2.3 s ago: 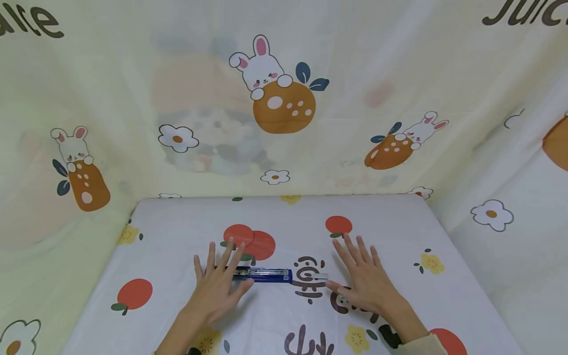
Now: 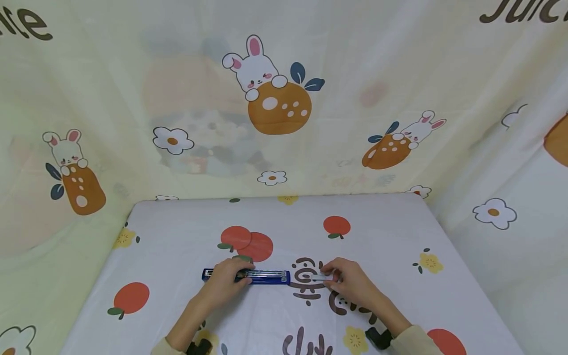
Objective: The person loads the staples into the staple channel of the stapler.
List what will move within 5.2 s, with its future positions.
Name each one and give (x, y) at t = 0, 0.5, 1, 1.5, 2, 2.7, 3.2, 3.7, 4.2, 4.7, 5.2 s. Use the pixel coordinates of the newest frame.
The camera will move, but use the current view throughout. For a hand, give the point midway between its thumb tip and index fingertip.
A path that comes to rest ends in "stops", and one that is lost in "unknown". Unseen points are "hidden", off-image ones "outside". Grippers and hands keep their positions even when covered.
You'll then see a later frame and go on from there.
silver strip of staples: (321, 278) (321, 278) (321, 277) (321, 277) (320, 277) (314, 275) (308, 276) (303, 275) (298, 274) (293, 274) (289, 274)
right hand: (331, 274) (330, 275) (329, 276) (330, 274) (330, 275) (324, 274) (318, 275) (313, 274) (308, 274) (303, 273) (300, 274)

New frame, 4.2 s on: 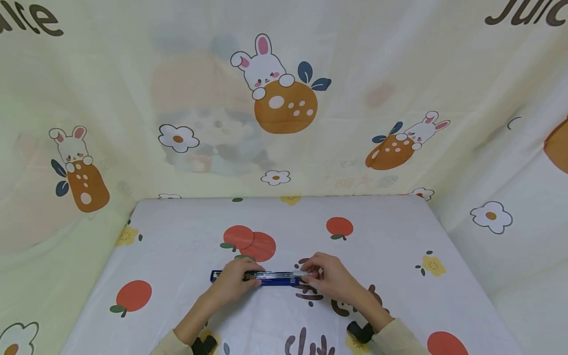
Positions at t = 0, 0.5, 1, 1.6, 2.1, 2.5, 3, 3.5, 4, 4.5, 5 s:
silver strip of staples: (302, 273) (297, 272) (293, 273) (290, 274) stops
left hand: (273, 272) (274, 273) (274, 273) (274, 272) (274, 272) (274, 272) (274, 272) (274, 273) (266, 273) (247, 273) (233, 274)
right hand: (311, 273) (306, 272) (303, 273) stops

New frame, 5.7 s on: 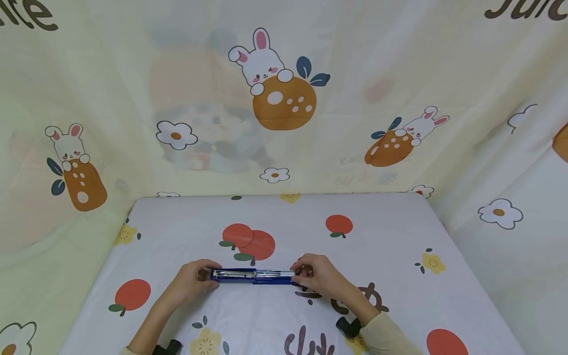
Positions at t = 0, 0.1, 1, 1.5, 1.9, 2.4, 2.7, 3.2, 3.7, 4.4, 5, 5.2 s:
left hand: (231, 273) (231, 273) (232, 276) (232, 277) (234, 277) (236, 277) (236, 277) (236, 277) (239, 276) (244, 275) (245, 269) (245, 268)

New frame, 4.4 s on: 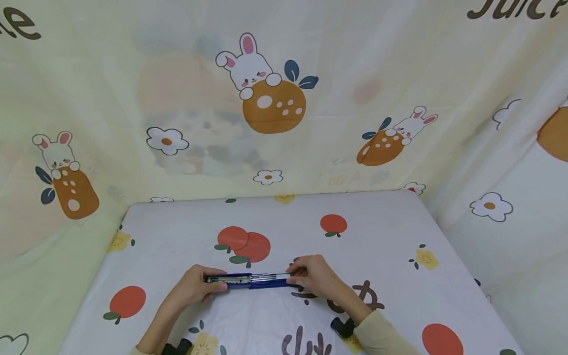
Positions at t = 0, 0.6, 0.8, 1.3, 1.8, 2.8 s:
blue stapler: (249, 281) (250, 279) (251, 279) (253, 276) (262, 276) (275, 275)
left hand: (239, 278) (240, 272) (240, 271) (247, 266) (262, 264) (288, 271)

